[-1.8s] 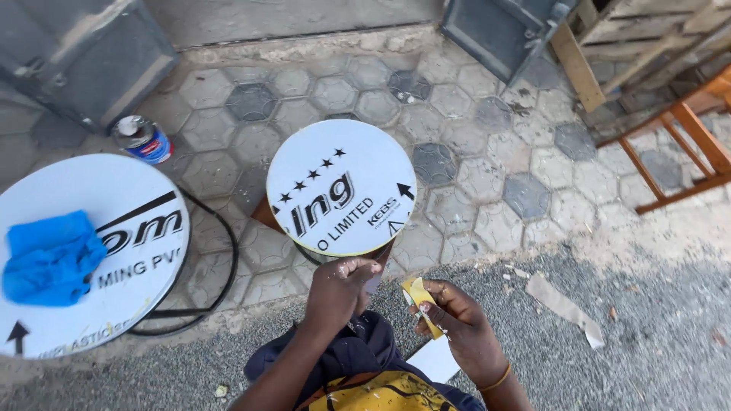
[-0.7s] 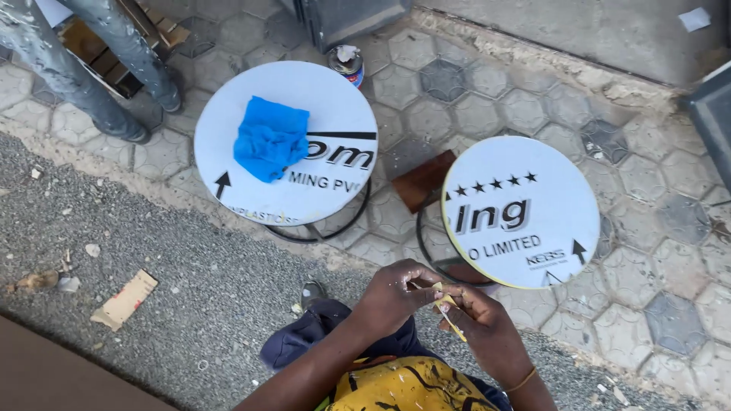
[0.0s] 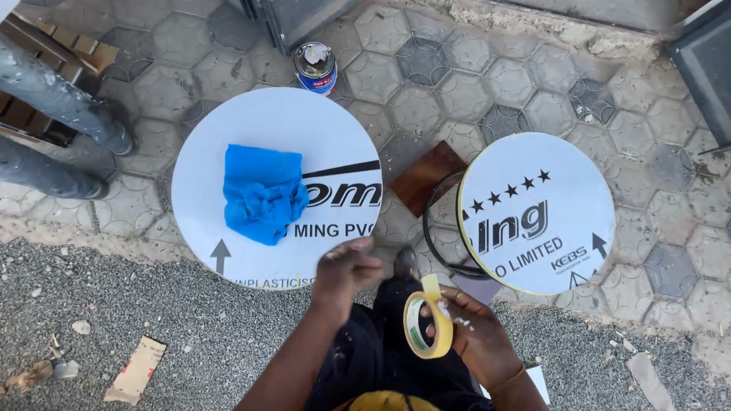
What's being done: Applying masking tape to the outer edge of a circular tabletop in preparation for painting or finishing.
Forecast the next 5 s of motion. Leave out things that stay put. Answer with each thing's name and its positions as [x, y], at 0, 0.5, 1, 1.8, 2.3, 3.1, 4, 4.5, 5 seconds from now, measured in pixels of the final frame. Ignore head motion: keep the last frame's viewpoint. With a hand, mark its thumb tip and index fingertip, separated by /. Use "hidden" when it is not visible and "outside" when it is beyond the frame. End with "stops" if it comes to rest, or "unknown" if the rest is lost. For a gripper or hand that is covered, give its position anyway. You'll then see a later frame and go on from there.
roll of yellow masking tape: [428, 324] [418, 178] [408, 135] [422, 165] [413, 176] [420, 152] [436, 133] [452, 124] [453, 131]
left hand: [368, 261]/[371, 241] [355, 175]/[356, 169] [395, 125]/[394, 128] [349, 114]/[349, 118] [341, 118]/[355, 121] [359, 105]/[354, 107] [372, 89]/[370, 89] [392, 109]/[387, 108] [402, 117]/[399, 118]
right hand: [444, 307]/[434, 292] [424, 165]/[418, 168] [399, 132]/[392, 135] [414, 172]/[404, 172] [402, 197]/[399, 187] [424, 165]/[417, 172] [438, 152]/[437, 170] [460, 119]/[464, 135] [458, 122]/[446, 139]

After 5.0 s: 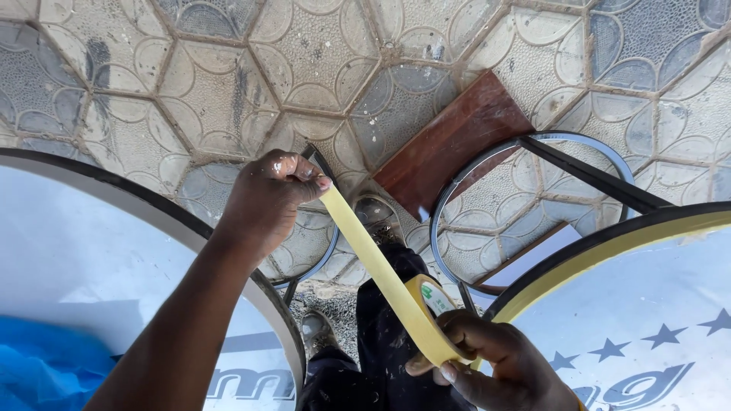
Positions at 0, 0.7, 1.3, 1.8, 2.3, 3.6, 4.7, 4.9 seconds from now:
roll of yellow masking tape: [440, 317] [384, 318] [346, 373] [343, 407] outside outside outside outside
left hand: [329, 185]/[322, 185] [286, 199]/[274, 196] [259, 256]/[261, 251] [269, 312]/[269, 305] [286, 334]/[286, 335] [319, 350]/[314, 350] [313, 351]/[307, 347] [314, 351]/[306, 346]
right hand: [444, 367]/[411, 369] [373, 365]/[370, 370] outside/[317, 391] [356, 363]/[356, 393] [327, 387]/outside [329, 392]/outside [336, 390]/outside [330, 391]/outside

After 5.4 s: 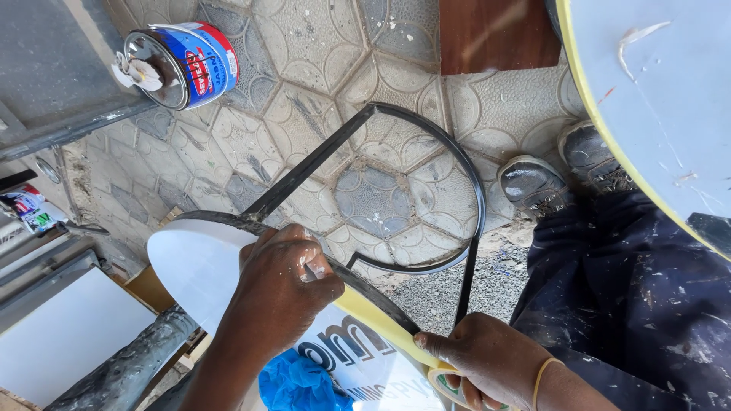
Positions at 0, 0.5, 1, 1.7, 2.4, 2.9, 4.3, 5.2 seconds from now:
roll of yellow masking tape: [466, 388] [469, 387] [465, 385] [460, 378] [465, 388] [472, 388] outside outside
left hand: [334, 285]/[319, 285] [337, 283]/[320, 285] [336, 279]/[320, 271] [298, 254]/[316, 236] [393, 360]/[399, 337] [399, 365]/[396, 326] [413, 370]/[398, 322] [416, 371]/[397, 322]
right hand: [416, 335]/[456, 391] [416, 332]/[453, 385] [412, 336]/[454, 385] [413, 334]/[461, 393] [412, 339]/[459, 385] [456, 370]/[462, 386] outside/[433, 391] outside/[433, 392]

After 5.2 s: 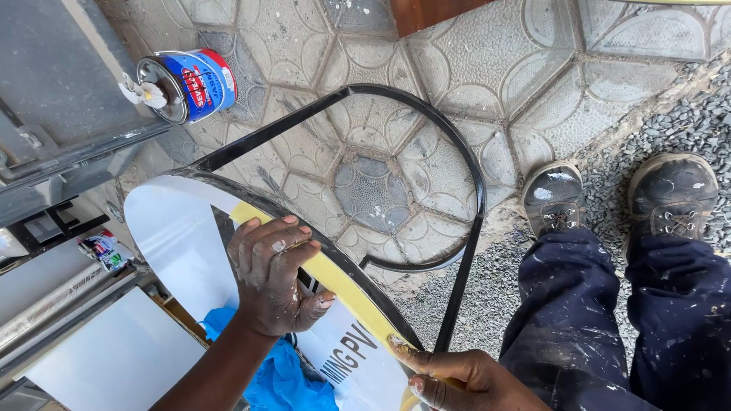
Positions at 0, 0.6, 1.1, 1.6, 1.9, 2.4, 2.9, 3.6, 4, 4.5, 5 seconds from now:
roll of yellow masking tape: [420, 403] [426, 399] outside outside outside outside outside outside outside outside outside
left hand: [328, 296]/[315, 248] [309, 290]/[323, 251] [372, 356]/[386, 319] [389, 361]/[388, 309] [394, 378]/[388, 320] [395, 372]/[392, 312] [390, 365]/[381, 315] [393, 373]/[381, 315] [395, 374]/[385, 320] [395, 372]/[386, 322] [392, 368]/[380, 316]
right hand: [415, 384]/[391, 353] [415, 388]/[392, 348] [402, 396]/[373, 353] outside/[473, 405] outside outside outside/[413, 403] outside/[486, 394] outside outside/[411, 395] outside/[411, 410]

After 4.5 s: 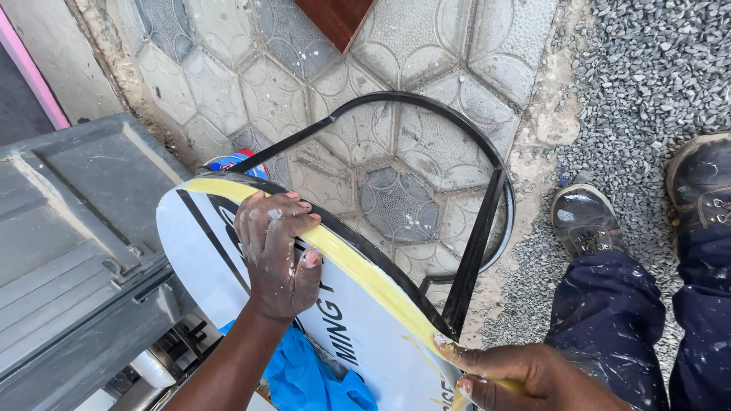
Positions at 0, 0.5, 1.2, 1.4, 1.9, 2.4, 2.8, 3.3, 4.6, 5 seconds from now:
roll of yellow masking tape: [485, 400] [484, 400] outside outside outside outside outside outside outside outside
left hand: [312, 252]/[312, 222] [306, 247]/[303, 217] [386, 309]/[285, 257] [393, 316]/[289, 258] [318, 262]/[270, 222] [348, 279]/[387, 285] [357, 275]/[369, 279] [366, 287]/[365, 277] [373, 256]/[363, 272] [367, 261]/[365, 269]
right hand: [468, 379]/[442, 358] [452, 379]/[428, 361] [439, 382]/[412, 358] [445, 380]/[409, 359] [446, 387]/[423, 345] [450, 382]/[412, 349] [436, 389]/[405, 370] [436, 390]/[410, 360] [453, 382]/[422, 353] [455, 383]/[429, 354]

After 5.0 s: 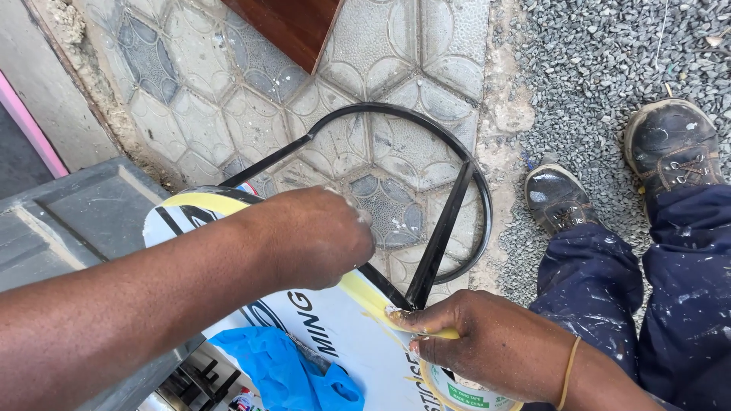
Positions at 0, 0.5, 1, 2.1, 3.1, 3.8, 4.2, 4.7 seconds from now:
roll of yellow masking tape: [469, 374] [469, 378] [469, 376] [465, 383] outside stops
left hand: [326, 248]/[327, 258] [335, 250]/[359, 234] [344, 255]/[342, 265] [367, 284]/[357, 357] [369, 284]/[361, 357] [370, 283]/[359, 359] [431, 376]/[412, 392] [410, 379]/[398, 394]
right hand: [412, 348]/[393, 329] [413, 347]/[395, 327] [415, 344]/[391, 329] [414, 360]/[377, 345] [447, 394]/[433, 384] [462, 404]/[430, 391] [456, 405]/[418, 379] outside/[418, 381]

